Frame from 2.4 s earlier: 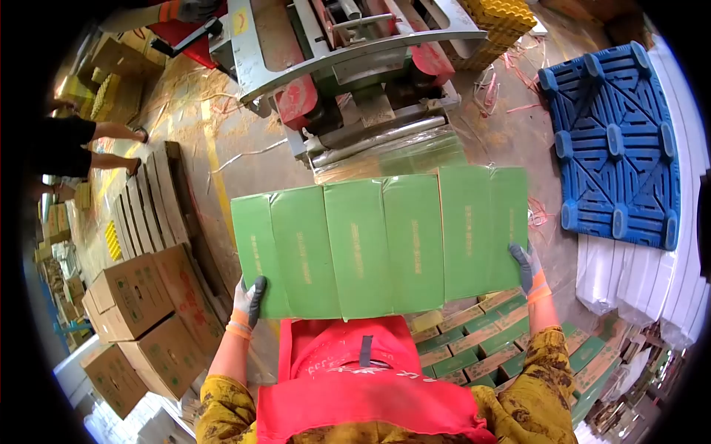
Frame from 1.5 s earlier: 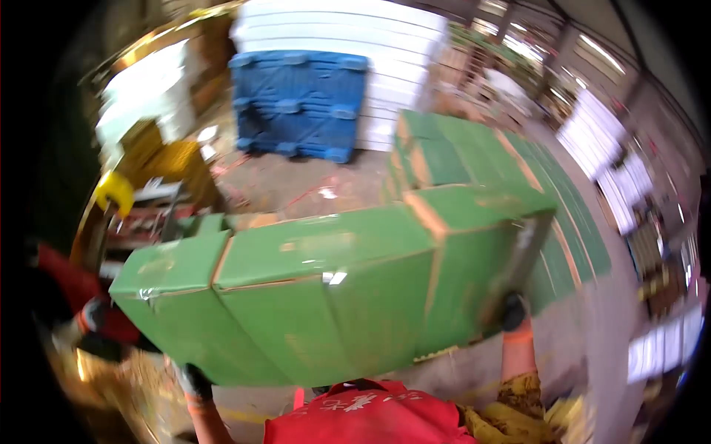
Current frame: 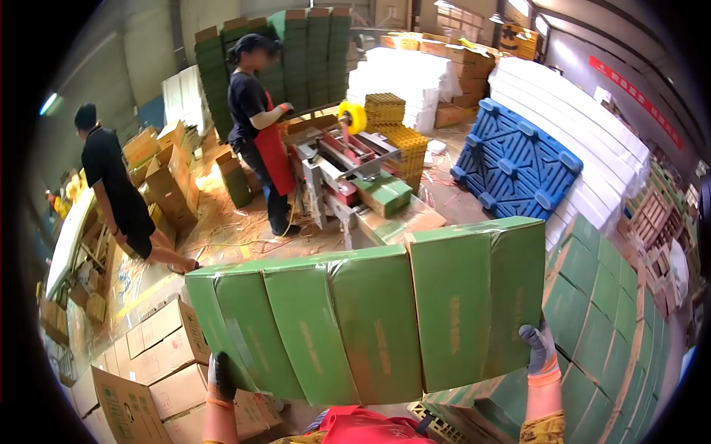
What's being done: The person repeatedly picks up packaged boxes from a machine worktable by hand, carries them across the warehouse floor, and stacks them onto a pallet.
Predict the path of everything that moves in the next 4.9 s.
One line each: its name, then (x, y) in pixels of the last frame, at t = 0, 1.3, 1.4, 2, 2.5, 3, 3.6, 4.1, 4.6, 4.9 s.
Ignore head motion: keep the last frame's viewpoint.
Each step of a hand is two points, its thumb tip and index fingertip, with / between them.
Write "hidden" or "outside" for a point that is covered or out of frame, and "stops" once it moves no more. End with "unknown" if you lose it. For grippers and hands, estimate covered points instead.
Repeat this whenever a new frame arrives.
green carton box: (384, 194) (384, 194) (384, 194) (384, 194) (384, 194) (384, 194) (384, 194) (384, 194) (417, 219) (399, 226)

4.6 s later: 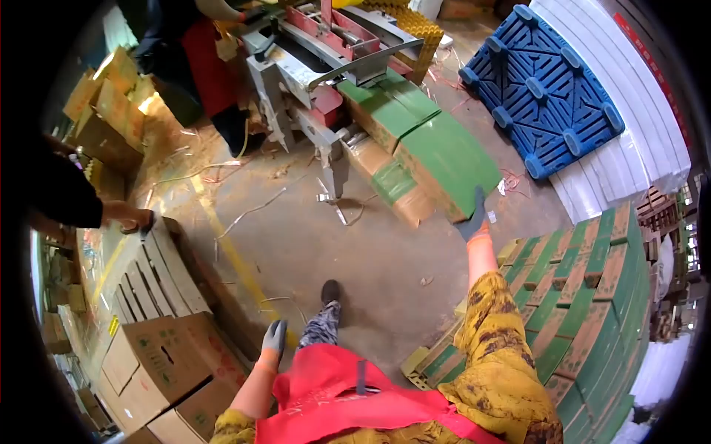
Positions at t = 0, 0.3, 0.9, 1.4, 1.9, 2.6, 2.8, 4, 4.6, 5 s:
green carton box: (448, 164) (428, 183) (349, 157) (402, 188) (409, 197) (372, 194) (363, 190) (362, 192) (404, 185) (395, 182)
green carton box: (389, 108) (389, 108) (394, 102) (471, 151) (468, 163) (484, 95) (480, 74) (502, 75) (493, 125) (516, 127)
green carton box: hidden hidden hidden hidden (425, 39) (425, 39) (425, 39) (425, 39) (466, 121) (485, 110)
left hand: (283, 324)/(286, 321) (418, 239)/(406, 231) (339, 170)/(335, 177) (385, 195)/(377, 200) (399, 218)/(389, 223) (365, 219)/(362, 231) (356, 221)/(360, 229) (355, 221)/(345, 229) (390, 240)/(375, 247) (368, 246)/(353, 251)
right hand: (477, 190)/(461, 185) (461, 245)/(449, 241) (409, 102)/(412, 102) (489, 175)/(489, 167) (488, 186)/(485, 176) (516, 139)/(508, 117) (511, 123)/(505, 97) (527, 102)/(520, 97) (513, 143)/(504, 139) (538, 149)/(525, 146)

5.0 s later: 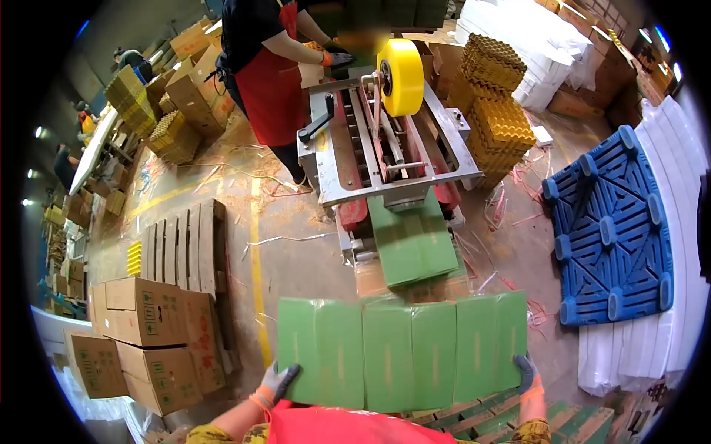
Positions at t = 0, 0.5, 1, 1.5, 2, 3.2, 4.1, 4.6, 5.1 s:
green carton box: (320, 353) (197, 315) (194, 310) (181, 345) hidden hidden hidden hidden hidden
green carton box: (491, 345) (272, 399) (247, 409) outside hidden hidden hidden hidden hidden
green carton box: (410, 357) (229, 356) (210, 355) (230, 408) hidden hidden hidden hidden hidden
left hand: (297, 367)/(295, 358) (216, 319)/(226, 315) (215, 314)/(227, 311) (219, 317)/(229, 313) (278, 379)/(306, 385) unknown
right hand: (519, 359)/(516, 343) (412, 436)/(415, 423) outside outside unknown

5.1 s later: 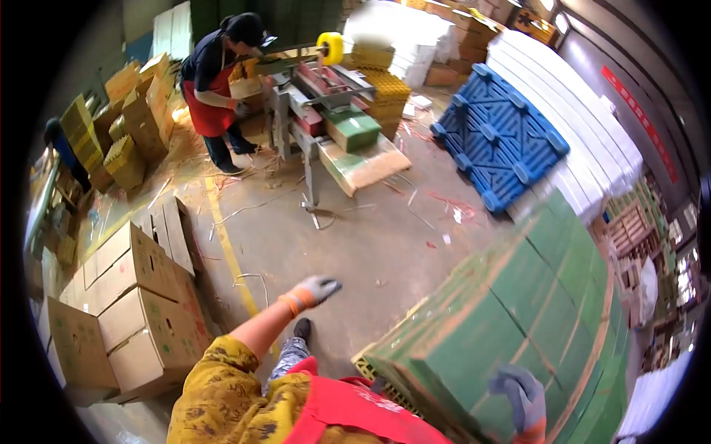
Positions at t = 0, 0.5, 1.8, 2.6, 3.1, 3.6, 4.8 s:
green carton box: (352, 129) (352, 129) (350, 140) (356, 141) (358, 146) hidden hidden
left hand: (339, 286)/(335, 283) (280, 207)/(280, 214) (320, 140)/(322, 149) (308, 89)/(309, 85) (308, 90)/(310, 86) (263, 73)/(262, 68) (274, 78)/(273, 77)
right hand: (501, 386)/(496, 370) (373, 185)/(375, 182) (372, 133)/(382, 131) (363, 128)/(376, 127) (367, 133)/(380, 131) (314, 93)/(321, 102) (323, 108)/(328, 118)

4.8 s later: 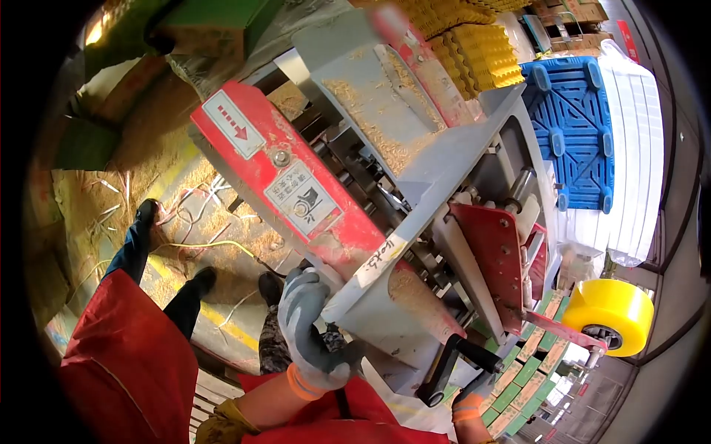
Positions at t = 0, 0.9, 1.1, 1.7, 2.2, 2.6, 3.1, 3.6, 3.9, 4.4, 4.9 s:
green carton box: hidden (496, 343) (496, 343) (496, 343) (496, 343) (496, 343) (496, 343) (483, 334) (494, 343) (483, 374) (474, 377)
left hand: (365, 339)/(319, 287) (351, 329)/(311, 301) (315, 391)/(294, 354) (473, 403)/(464, 393) (455, 416)/(447, 408) (381, 426)/(380, 424) (439, 401)/(427, 394) (474, 356)/(453, 351) (487, 364)/(474, 357) (473, 393)/(471, 380) (475, 398)/(457, 390)
right hand: (492, 367)/(486, 363) (489, 367)/(483, 357) (484, 374)/(484, 359) (496, 372)/(495, 362) (486, 387)/(489, 378) (481, 391)/(484, 384) (515, 360)/(524, 348) (506, 324)/(504, 308) (509, 344)/(506, 321) (504, 370)/(498, 347) (511, 342)/(510, 327)

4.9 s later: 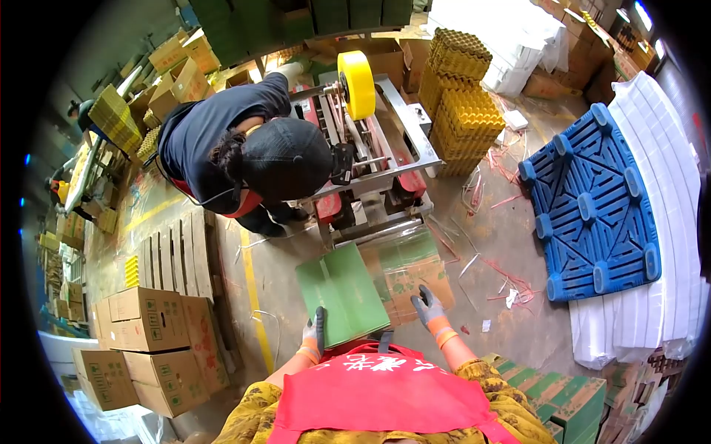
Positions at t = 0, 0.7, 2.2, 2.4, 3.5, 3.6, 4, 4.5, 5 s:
green carton box: (341, 295) (344, 297) (349, 310) (345, 308) (351, 303) (343, 297) (310, 296) (289, 297) (310, 301)
green carton box: (323, 69) (323, 69) (323, 69) (323, 69) (323, 69) (323, 69) (323, 69) (323, 69) (389, 246)
left hand: (320, 308)/(321, 313) (325, 312)/(323, 310) (321, 364)/(284, 300) (317, 364)/(277, 303) (318, 360)/(281, 305) (311, 353)/(279, 305) (296, 341)/(245, 306) (279, 329)/(250, 313) (297, 318)/(289, 313)
right hand: (411, 298)/(421, 286) (421, 334)/(426, 325) (370, 278)/(366, 260) (365, 266)/(361, 259) (454, 244)/(430, 243) (455, 244)/(439, 242) (435, 278)/(433, 274) (431, 247)/(444, 235) (404, 269)/(423, 245)

